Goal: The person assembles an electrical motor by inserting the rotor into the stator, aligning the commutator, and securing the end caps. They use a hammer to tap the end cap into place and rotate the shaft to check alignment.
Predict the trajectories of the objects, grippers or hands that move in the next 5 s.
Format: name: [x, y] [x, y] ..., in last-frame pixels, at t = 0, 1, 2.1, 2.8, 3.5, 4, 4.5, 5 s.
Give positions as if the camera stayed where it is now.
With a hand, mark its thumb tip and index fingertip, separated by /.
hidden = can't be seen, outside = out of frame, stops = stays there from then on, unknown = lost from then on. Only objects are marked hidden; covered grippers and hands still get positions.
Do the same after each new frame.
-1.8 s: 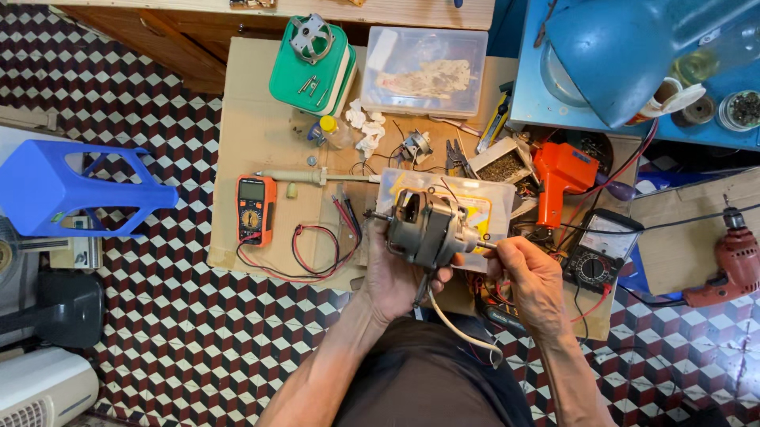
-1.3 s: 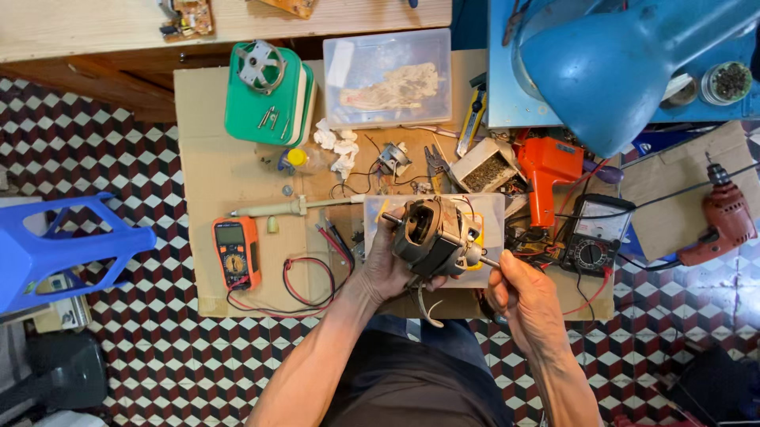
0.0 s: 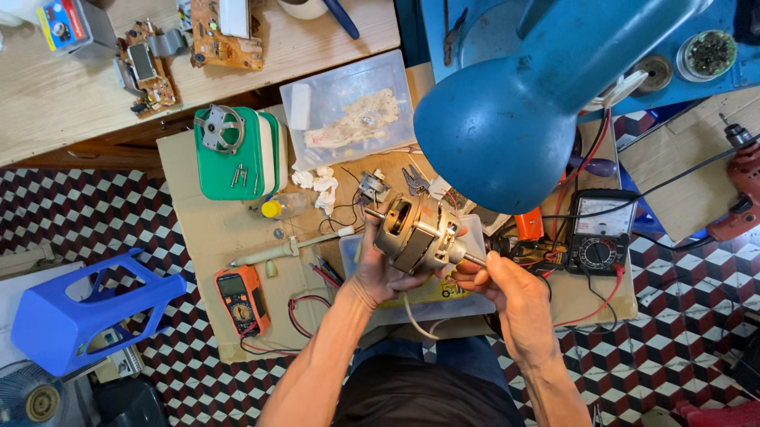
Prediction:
grey electric fan motor with shaft and cord: [420, 235] [423, 227] [396, 254] [281, 314] [166, 401] [211, 371] [243, 345] [246, 347]
slotted metal motor end cap: [398, 224] [400, 216] [367, 253] [253, 326] [143, 415] [188, 373] [221, 341] [225, 344]
hammer with wooden handle: hidden hidden hidden hidden [403, 303] [429, 318] outside [309, 417]
left hand: [367, 202]/[439, 214] [364, 197]/[434, 208] [366, 248]/[426, 250] [251, 332]/[306, 296] outside/[170, 374] [164, 373]/[228, 362] [205, 336]/[264, 347] [217, 336]/[269, 358]
right hand: [497, 258]/[478, 282] [501, 248]/[499, 276] [497, 251]/[480, 279] [568, 307]/[557, 302] [414, 291]/[424, 306] [420, 308]/[424, 308] outside [295, 424]/[301, 401]

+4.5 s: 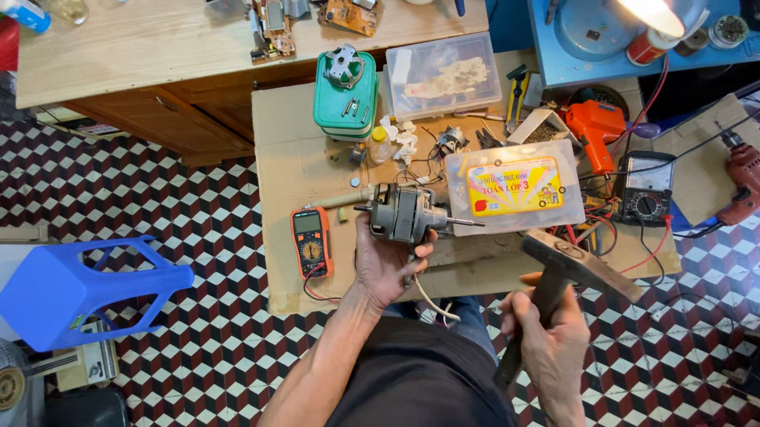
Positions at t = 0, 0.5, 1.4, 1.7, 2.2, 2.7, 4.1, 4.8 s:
grey electric fan motor with shaft and cord: [404, 215] [422, 203] [430, 206] [427, 210] [424, 223] [394, 227] [356, 254] [381, 251]
slotted metal motor end cap: [382, 210] [400, 200] [427, 209] [425, 213] [421, 224] [372, 226] [331, 256] [357, 248]
hammer with wooden handle: [550, 288] [498, 242] [492, 244] [484, 252] [504, 230] [522, 239] hidden hidden
left hand: [366, 207]/[425, 216] [388, 198]/[449, 206] [411, 200]/[438, 202] [409, 204]/[435, 207] [405, 219]/[420, 207] [349, 217]/[410, 223] [315, 255]/[374, 246] [343, 244]/[414, 248]
right hand: [518, 293]/[525, 283] [490, 242]/[481, 238] [483, 259]/[492, 226] [477, 269]/[485, 239] [493, 245]/[498, 220] [510, 248]/[510, 233] [456, 253]/[446, 255] [463, 255]/[461, 263]

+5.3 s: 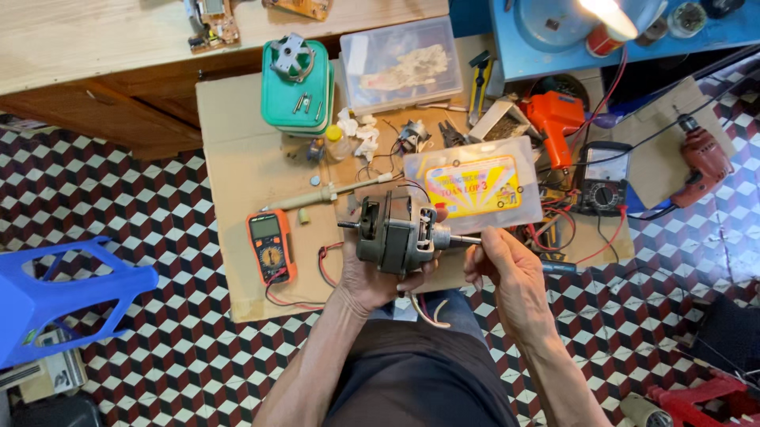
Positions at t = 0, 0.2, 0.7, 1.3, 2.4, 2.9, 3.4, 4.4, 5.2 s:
grey electric fan motor with shaft and cord: [398, 231] [432, 192] [488, 151] [487, 137] [481, 126] [473, 134] [472, 137] [485, 149] [490, 158]
slotted metal motor end cap: [370, 228] [404, 187] [464, 146] [473, 125] [458, 118] [445, 131] [445, 137] [470, 140] [479, 155]
left hand: [344, 212]/[440, 215] [394, 176]/[474, 180] [446, 128]/[508, 148] [458, 102]/[496, 127] [468, 117]/[509, 135] [444, 128]/[485, 151] [443, 134]/[485, 149] [451, 136]/[501, 149] [470, 119]/[487, 143]
right hand: [496, 233]/[479, 258] [535, 198]/[512, 221] [570, 154]/[561, 177] [542, 165]/[530, 180] [549, 151]/[546, 165] [545, 153]/[536, 163] [545, 144]/[530, 161] [542, 145]/[548, 170] [514, 168]/[504, 179]

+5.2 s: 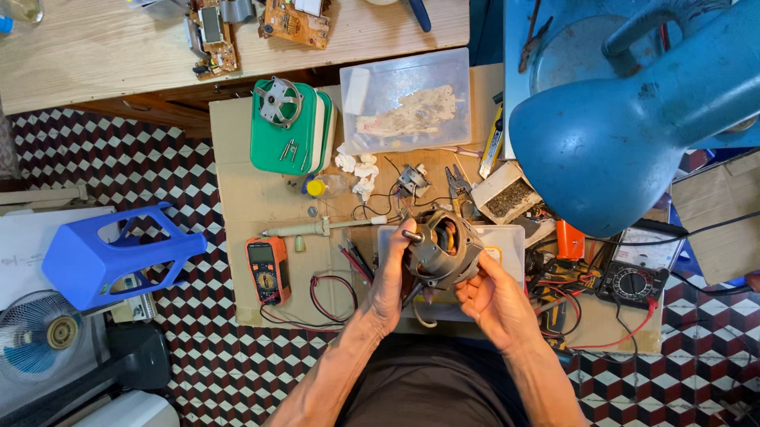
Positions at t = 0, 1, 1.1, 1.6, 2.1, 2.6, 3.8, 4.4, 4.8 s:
grey electric fan motor with shaft and cord: [444, 249] [455, 211] [455, 211] [447, 210] [485, 234] [422, 262] [373, 318] [371, 301] [363, 306]
slotted metal motor end cap: [432, 243] [452, 211] [453, 211] [432, 207] [474, 219] [409, 260] [405, 327] [399, 308] [383, 317]
left hand: [404, 225]/[434, 240] [429, 196]/[451, 206] [427, 198]/[452, 208] [398, 189]/[436, 192] [453, 190]/[491, 215] [376, 250]/[417, 237] [362, 327]/[400, 299] [357, 311]/[385, 291] [353, 310]/[379, 294]
right hand: [485, 252]/[472, 260] [487, 230]/[495, 196] [486, 231]/[495, 196] [468, 257]/[485, 208] [530, 268]/[526, 248] [452, 323]/[481, 260] [379, 357]/[419, 292] [366, 334]/[429, 280] [355, 345]/[426, 284]

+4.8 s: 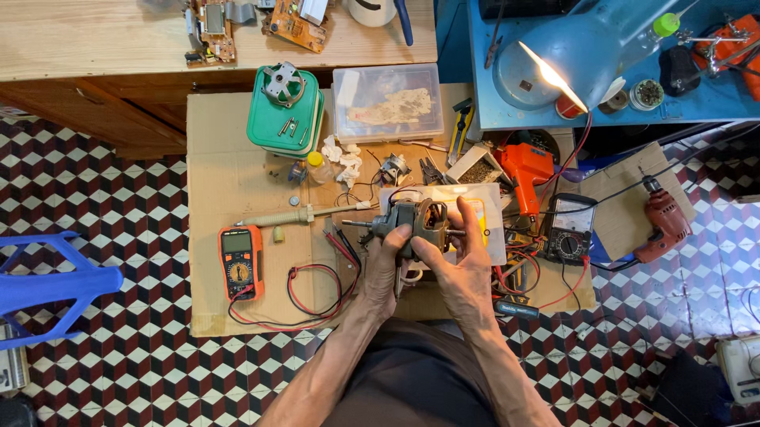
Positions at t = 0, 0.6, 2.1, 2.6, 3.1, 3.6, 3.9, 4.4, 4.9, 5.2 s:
grey electric fan motor with shaft and cord: [408, 228] [406, 228] [346, 246] [409, 233] [417, 230] [418, 229] [417, 232] [402, 242] stops
slotted metal motor end cap: [432, 227] [441, 230] [410, 235] hidden hidden hidden hidden hidden hidden hidden
left hand: [404, 228]/[412, 229] [403, 227]/[421, 221] [330, 241]/[361, 236] [409, 231]/[419, 242] [420, 229]/[422, 237] [423, 227]/[426, 228] [418, 233]/[418, 234] [400, 241]/[399, 248] [403, 240]/[401, 247] [396, 236]/[404, 242]
right hand: [418, 246]/[460, 200] [428, 238]/[456, 208] [405, 255]/[430, 224] [454, 250]/[456, 228] [449, 246]/[449, 229] [452, 242]/[455, 227] [449, 247]/[446, 233] [433, 251]/[432, 244] [441, 248]/[441, 245] [444, 243]/[440, 238]

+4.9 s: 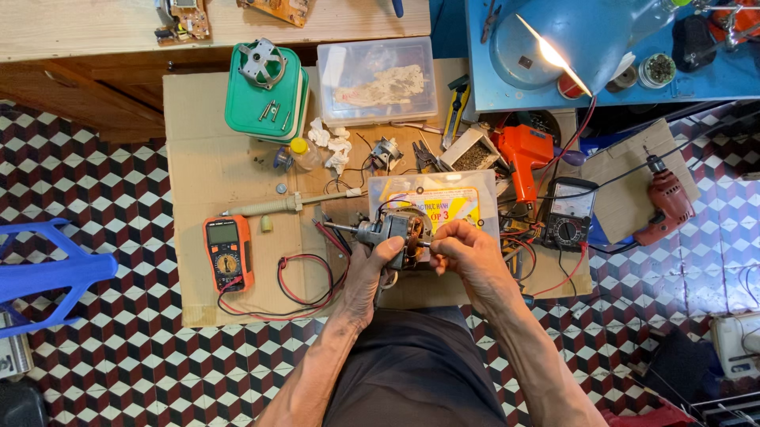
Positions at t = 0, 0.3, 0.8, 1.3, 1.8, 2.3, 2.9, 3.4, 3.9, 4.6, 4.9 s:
grey electric fan motor with shaft and cord: [395, 237] [392, 234] [389, 232] [389, 235] [388, 243] [385, 241] [385, 240] [386, 235] [388, 232] [387, 230] [382, 228]
left hand: [395, 239]/[393, 244] [387, 235]/[396, 239] [386, 233]/[390, 236] [377, 231]/[403, 234] [367, 234]/[403, 233] [367, 233]/[399, 234] [374, 238]/[401, 238] [376, 232]/[401, 233] [388, 229]/[393, 235] [383, 228]/[397, 225] [378, 224]/[398, 226]

